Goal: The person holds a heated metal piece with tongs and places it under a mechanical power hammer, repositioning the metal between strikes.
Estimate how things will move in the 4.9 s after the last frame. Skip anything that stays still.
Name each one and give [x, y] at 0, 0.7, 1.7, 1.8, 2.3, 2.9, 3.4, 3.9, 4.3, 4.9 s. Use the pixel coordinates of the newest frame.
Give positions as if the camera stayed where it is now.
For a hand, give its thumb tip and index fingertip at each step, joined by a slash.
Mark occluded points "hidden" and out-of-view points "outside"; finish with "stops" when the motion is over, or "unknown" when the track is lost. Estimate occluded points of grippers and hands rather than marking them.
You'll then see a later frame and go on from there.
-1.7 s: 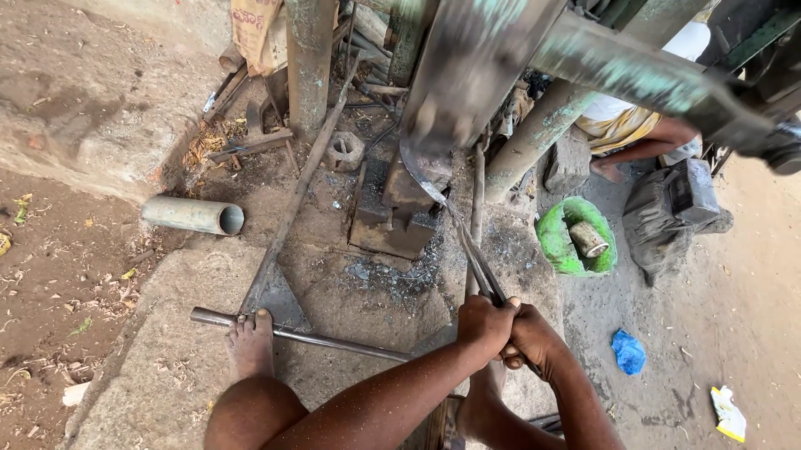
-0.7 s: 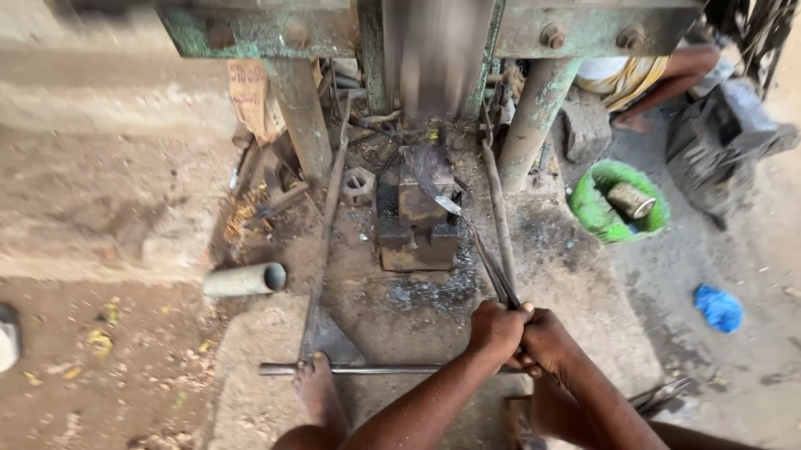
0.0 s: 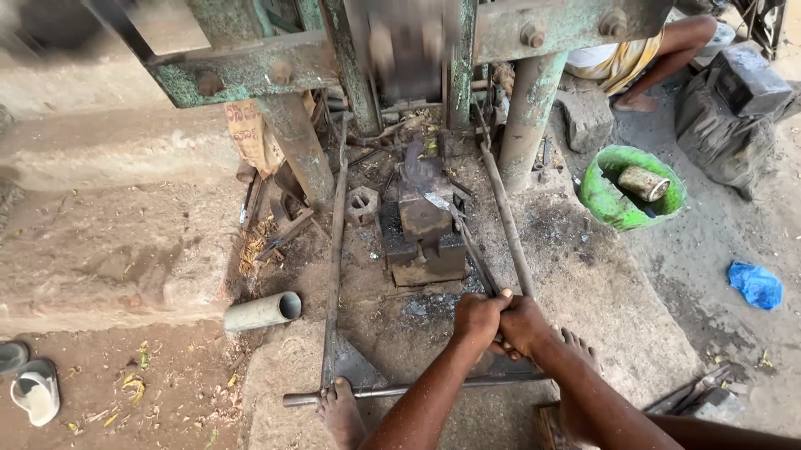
long metal tongs: [479, 265] [470, 253] [460, 248] [459, 247] [478, 256] [500, 278] [508, 301] [498, 303] [491, 282] [480, 267]
curved metal blade: [417, 179] [413, 169] [423, 170] [424, 163] [426, 175] [431, 187] [430, 210] [422, 216] [421, 198] [411, 183]
left hand: [506, 293]/[506, 314] [493, 279]/[492, 300] [471, 274]/[470, 290] [471, 273]/[469, 289] [499, 286]/[498, 300] [531, 306]/[530, 322] [546, 334]/[548, 353] [532, 332]/[535, 351] [526, 305]/[520, 326] [505, 291]/[508, 308]
right hand: [488, 315]/[488, 325] [474, 303]/[475, 313] [454, 289]/[454, 298] [454, 291]/[454, 300] [483, 305]/[485, 314] [513, 329]/[513, 335] [527, 356]/[526, 361] [522, 359]/[521, 365] [511, 338]/[509, 345] [492, 314]/[493, 326]

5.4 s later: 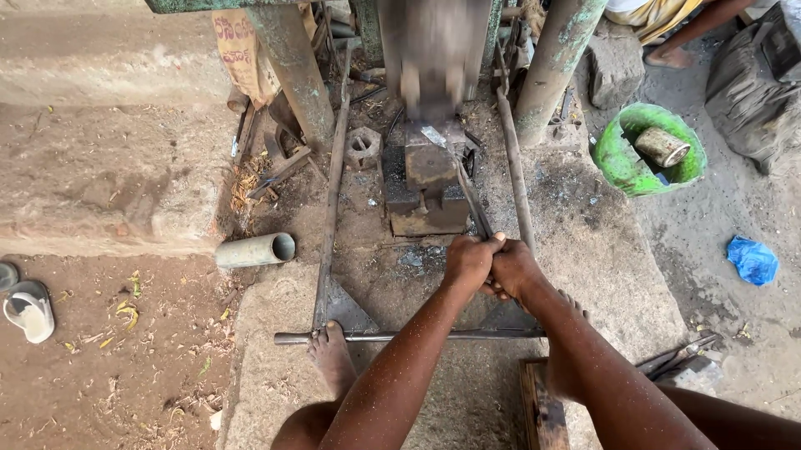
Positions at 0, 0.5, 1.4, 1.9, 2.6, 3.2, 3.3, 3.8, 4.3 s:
long metal tongs: [477, 210] [488, 218] [501, 223] [506, 233] [516, 244] [500, 226] [498, 221] [493, 212] [486, 209]
curved metal blade: [421, 124] [416, 122] [418, 138] [413, 140] [430, 147] [426, 127] [435, 134] [424, 116] [420, 113]
left hand: [501, 233]/[501, 252] [517, 244]/[519, 262] [540, 251]/[535, 272] [546, 256]/[536, 276] [554, 277]/[548, 295] [533, 257]/[528, 277] [531, 255]/[526, 272] [521, 245]/[518, 267] [513, 241]/[509, 263]
right hand: [481, 256]/[479, 261] [500, 267]/[502, 279] [522, 277]/[523, 286] [532, 287]/[531, 295] [544, 303]/[539, 309] [513, 280]/[510, 290] [512, 278]/[509, 288] [503, 264]/[503, 278] [494, 257]/[493, 271]

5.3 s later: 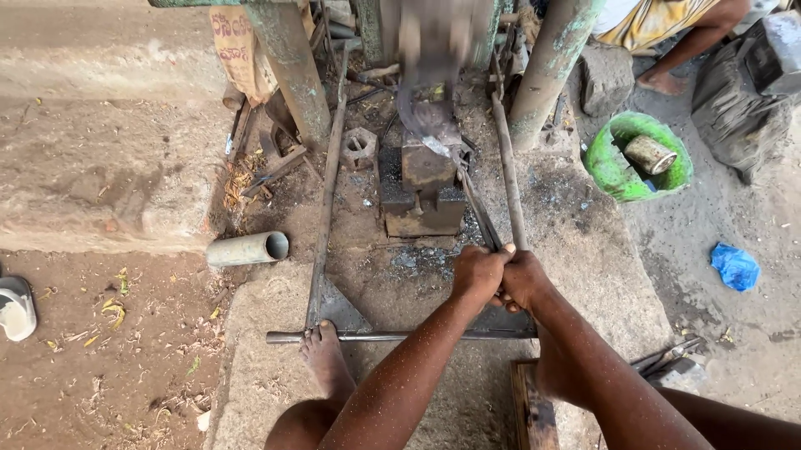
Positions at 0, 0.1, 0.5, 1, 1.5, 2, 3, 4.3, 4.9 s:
long metal tongs: [482, 217] [484, 218] [491, 225] [497, 238] [503, 246] [497, 245] [430, 221] [428, 217] [420, 221]
curved metal blade: [411, 122] [412, 123] [418, 131] [423, 148] [418, 149] [424, 141] [425, 142] [430, 117] [416, 143]
left hand: [511, 247]/[507, 269] [513, 249]/[506, 270] [522, 256]/[519, 276] [533, 263]/[526, 285] [541, 277]/[533, 298] [525, 283]/[513, 300] [451, 233]/[436, 244] [443, 225]/[443, 234] [434, 236]/[429, 241]
right hand: [491, 269]/[493, 281] [494, 272]/[495, 283] [502, 277]/[503, 291] [512, 290]/[515, 303] [519, 300]/[523, 312] [511, 305]/[508, 312] [441, 305]/[439, 304] [444, 269]/[443, 280] [435, 280]/[433, 287]

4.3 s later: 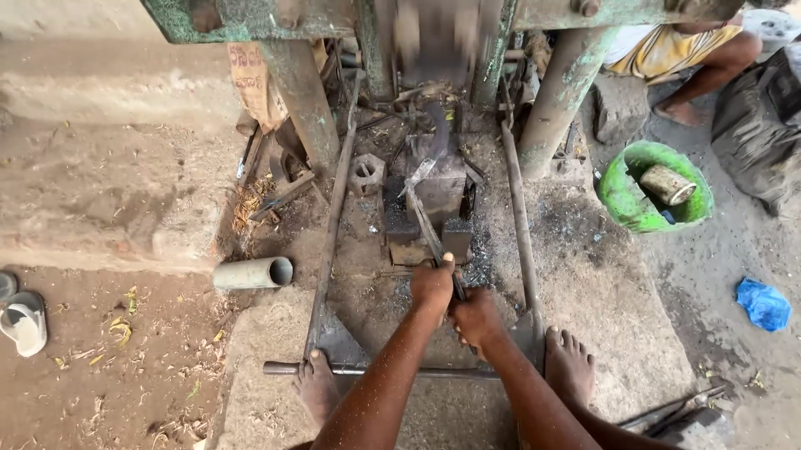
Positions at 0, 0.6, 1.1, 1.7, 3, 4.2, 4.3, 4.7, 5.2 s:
long metal tongs: [434, 247] [427, 251] [418, 262] [413, 270] [401, 283] [403, 294] [406, 284] [418, 252] [429, 232]
curved metal blade: [437, 149] [424, 174] [435, 163] [434, 178] [438, 185] [423, 184] [420, 182] [420, 166] [417, 163]
left hand: [450, 256]/[450, 265] [441, 267]/[436, 271] [431, 277]/[435, 286] [425, 293]/[428, 307] [413, 309]/[417, 322] [422, 313]/[427, 320] [425, 304]/[428, 308] [435, 268]/[437, 279] [451, 243]/[448, 256]
right hand: [450, 302]/[449, 312] [441, 312]/[439, 320] [427, 321]/[429, 328] [418, 333]/[419, 343] [399, 352]/[399, 354] [415, 355]/[414, 358] [419, 345]/[419, 349] [434, 314]/[438, 324] [449, 290]/[451, 298]

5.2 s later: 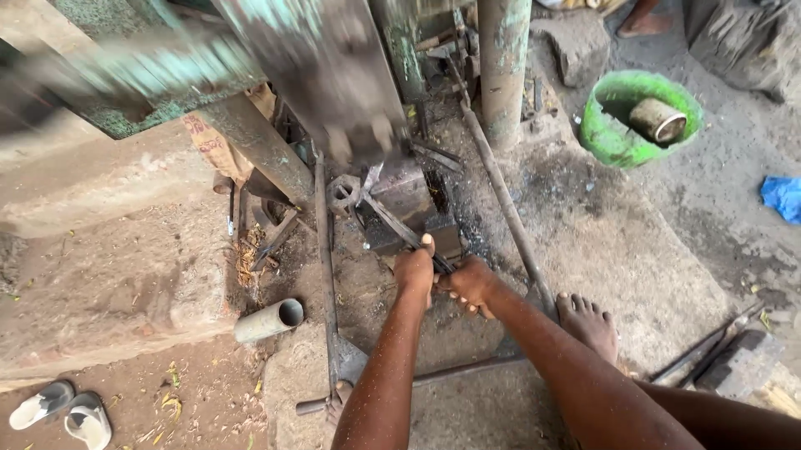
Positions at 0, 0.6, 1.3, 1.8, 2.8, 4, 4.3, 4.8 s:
long metal tongs: [405, 234] [412, 236] [417, 247] [408, 235] [398, 256] [376, 296] [375, 299] [369, 319]
curved metal blade: [376, 171] [387, 160] [390, 166] [371, 175] [373, 171] [369, 190] [369, 193] [373, 207]
left hand: [431, 238]/[433, 251] [438, 248]/[436, 258] [443, 260]/[439, 270] [431, 239]/[426, 252] [422, 266]/[414, 278] [391, 310]/[399, 313] [392, 313]/[396, 320] [381, 335]/[390, 341]
right hand: [437, 285]/[442, 292] [447, 294]/[455, 303] [451, 307]/[458, 314] [442, 289]/[451, 293] [565, 330]/[564, 307] [583, 342]/[560, 300] stops

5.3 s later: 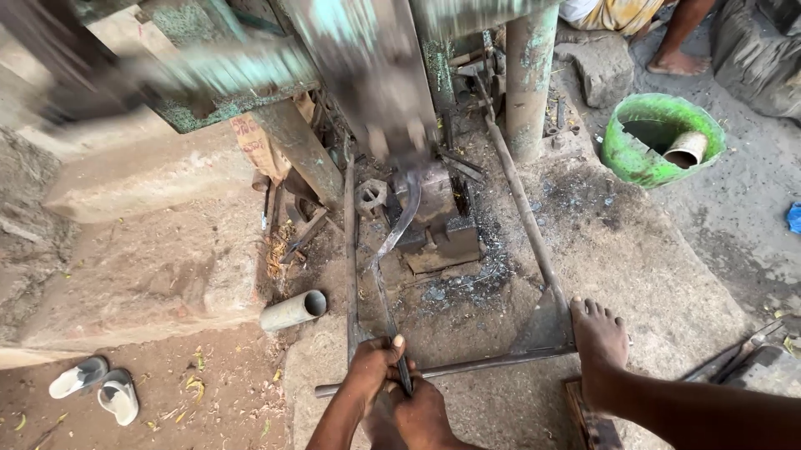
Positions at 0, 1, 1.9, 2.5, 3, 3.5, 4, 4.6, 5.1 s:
long metal tongs: [390, 324] [417, 284] [430, 262] [435, 244] [443, 238] [440, 244] [438, 243] [442, 246] [440, 253]
curved metal blade: [411, 210] [427, 189] [425, 185] [426, 165] [427, 181] [425, 167] [426, 163] [427, 172] [427, 172]
left hand: [400, 345]/[406, 350] [431, 306]/[438, 315] [450, 277]/[455, 289] [453, 250]/[465, 270] [466, 252]/[471, 262] [461, 254]/[463, 266] [461, 255]/[463, 266] [465, 255]/[468, 268] [462, 262]/[458, 274]
right hand: [599, 347]/[578, 308] [434, 325]/[431, 359] [459, 296]/[458, 331] [463, 286]/[460, 298] [468, 289]/[474, 308] [467, 292]/[476, 308] [468, 293]/[476, 308] [468, 291]/[484, 309] [466, 303]/[478, 320]

